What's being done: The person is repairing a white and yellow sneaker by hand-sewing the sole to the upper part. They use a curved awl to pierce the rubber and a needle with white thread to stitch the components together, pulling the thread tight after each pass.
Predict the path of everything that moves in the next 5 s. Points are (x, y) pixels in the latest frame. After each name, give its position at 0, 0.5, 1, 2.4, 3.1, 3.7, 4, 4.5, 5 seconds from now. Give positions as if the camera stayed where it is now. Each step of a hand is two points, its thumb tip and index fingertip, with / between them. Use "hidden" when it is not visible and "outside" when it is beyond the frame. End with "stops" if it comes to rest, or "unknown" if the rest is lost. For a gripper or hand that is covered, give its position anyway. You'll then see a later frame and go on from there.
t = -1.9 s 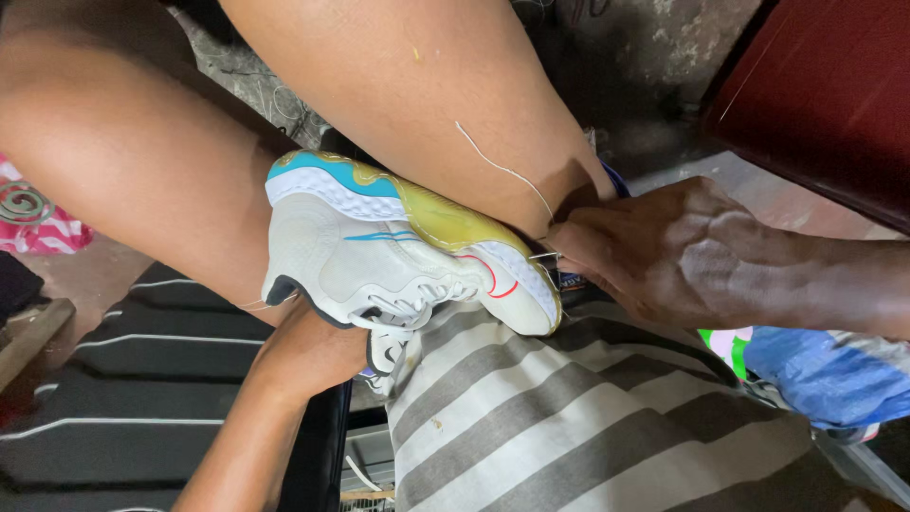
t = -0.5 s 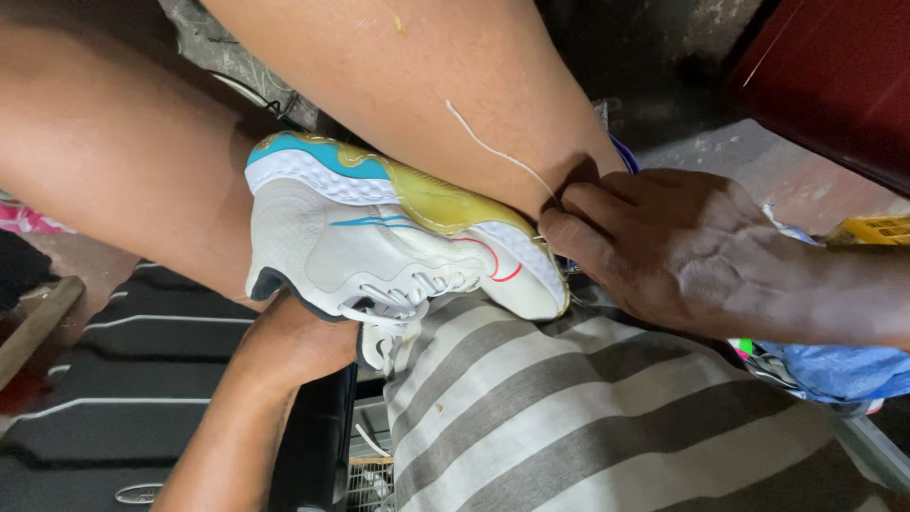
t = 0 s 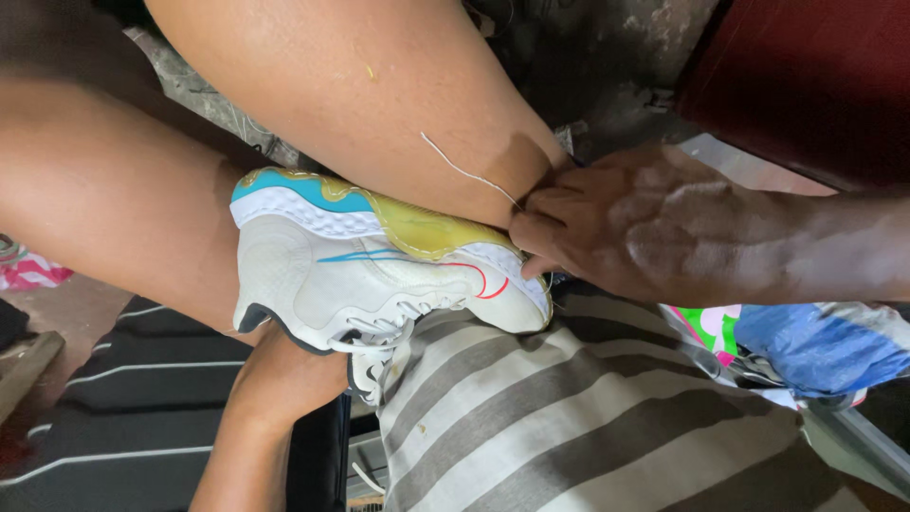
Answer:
white and yellow sneaker: (377, 263) (377, 270) (379, 269) (372, 270) (368, 257) (374, 259) (363, 263) (396, 260) (401, 257)
metal sewing awl: hidden (579, 212) (634, 195) (676, 249) (610, 251) (565, 252) (543, 274) (586, 231) (582, 235)
white thread: (476, 178) (493, 189) (506, 201) (571, 270) (578, 159) (551, 180) (550, 181) (551, 241) (551, 251)
left hand: (372, 326)/(378, 289) (365, 344)/(369, 302) (289, 373)/(258, 333) (556, 290)/(577, 178) (585, 296)/(541, 108) (558, 298)/(531, 139) (535, 309)/(509, 189) (316, 349)/(272, 325) (349, 355)/(293, 399)
right hand: (537, 267)/(549, 220) (541, 266)/(606, 195) (592, 242)/(688, 184) (638, 285)/(630, 265) unknown

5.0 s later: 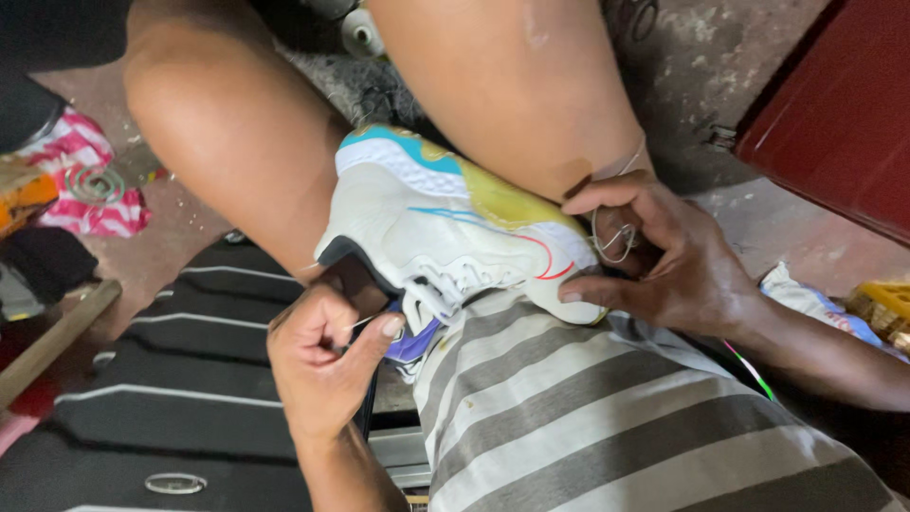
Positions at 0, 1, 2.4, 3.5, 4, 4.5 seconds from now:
white and yellow sneaker: (462, 230) (466, 236) (477, 233) (480, 236) (434, 212) (420, 209)
metal sewing awl: (640, 232) (629, 242) (689, 242) (647, 168) (625, 225) (609, 266)
white thread: (611, 239) (605, 235) (588, 202) (570, 259) (609, 237) (594, 249)
left hand: (395, 314)/(339, 345) (403, 292)/(382, 271) (400, 311)/(396, 267) (252, 298)/(243, 309) (579, 300)/(572, 229) (559, 315)/(555, 256)
right hand: (568, 297)/(574, 206) (569, 292)/(569, 220) (646, 278)/(650, 268) (625, 203)/(610, 229) (717, 221)/(689, 204) (622, 303)/(584, 278)

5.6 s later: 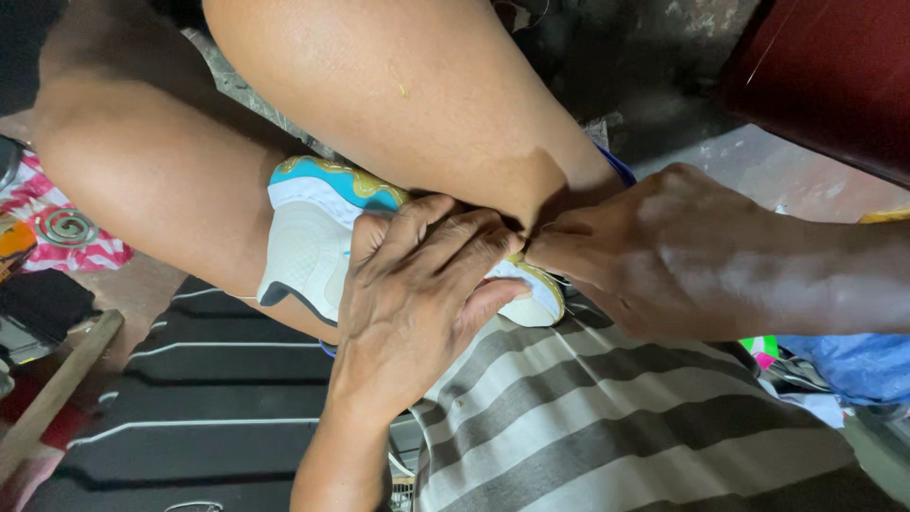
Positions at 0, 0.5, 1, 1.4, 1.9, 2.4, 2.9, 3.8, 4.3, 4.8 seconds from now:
white and yellow sneaker: (341, 230) (331, 232) (397, 264) (397, 264) (402, 267) (386, 249) (398, 254) (393, 253) (394, 261) (390, 268)
metal sewing awl: hidden hidden hidden hidden hidden hidden hidden (554, 240) (571, 253) (560, 254)
white thread: (245, 299) (245, 299) (245, 299) (300, 333) (267, 340) hidden hidden (547, 226) (565, 265) (566, 206)
left hand: (528, 297)/(511, 231) (518, 291)/(496, 226) (384, 349)/(345, 324) (271, 337)/(252, 327) (429, 380)/(377, 304) (392, 323)/(391, 261) (414, 348)/(411, 270) (414, 348)/(401, 277) (394, 370)/(386, 294) (384, 380)/(375, 296)
right hand: (581, 273)/(547, 255) (542, 266)/(546, 254) (545, 253)/(555, 248) (551, 262)/(555, 229) (549, 257)/(548, 237) (538, 258)/(540, 243) (550, 262)/(540, 245) (578, 267)/(631, 212) (600, 257)/(565, 242) (597, 260)/(543, 240)

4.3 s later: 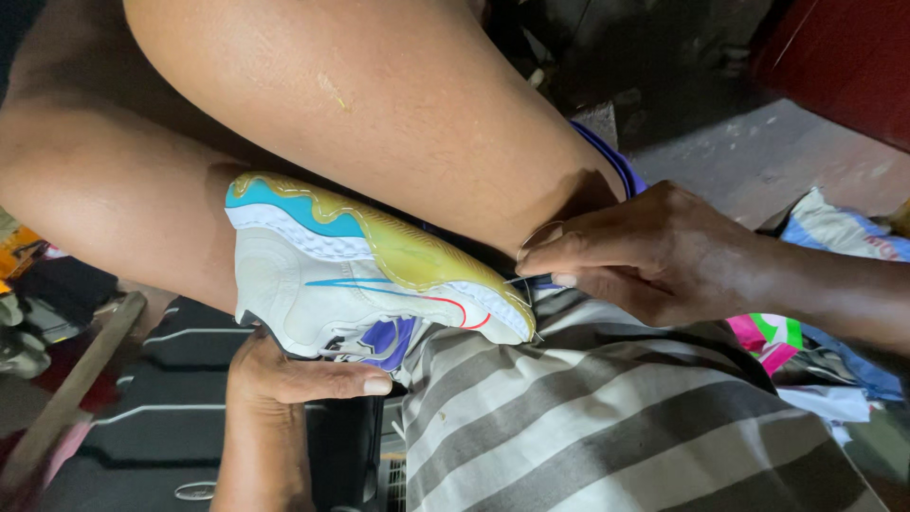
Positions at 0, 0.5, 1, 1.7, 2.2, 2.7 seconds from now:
white and yellow sneaker: (367, 277) (367, 281) (367, 278) (357, 275) (308, 289) (405, 223)
white thread: (529, 292) (530, 229) (530, 229) (530, 229) (393, 287) (281, 333)
left hand: (366, 389)/(361, 309) (362, 395)/(354, 308) (373, 410)/(369, 313) (380, 405)/(376, 305) (313, 426)/(281, 372) (223, 353)/(216, 356)
right hand: (569, 281)/(530, 267) (568, 283)/(509, 264) (561, 290)/(515, 264) (504, 284)/(517, 262) (518, 262)/(516, 248) (546, 236)/(537, 217)

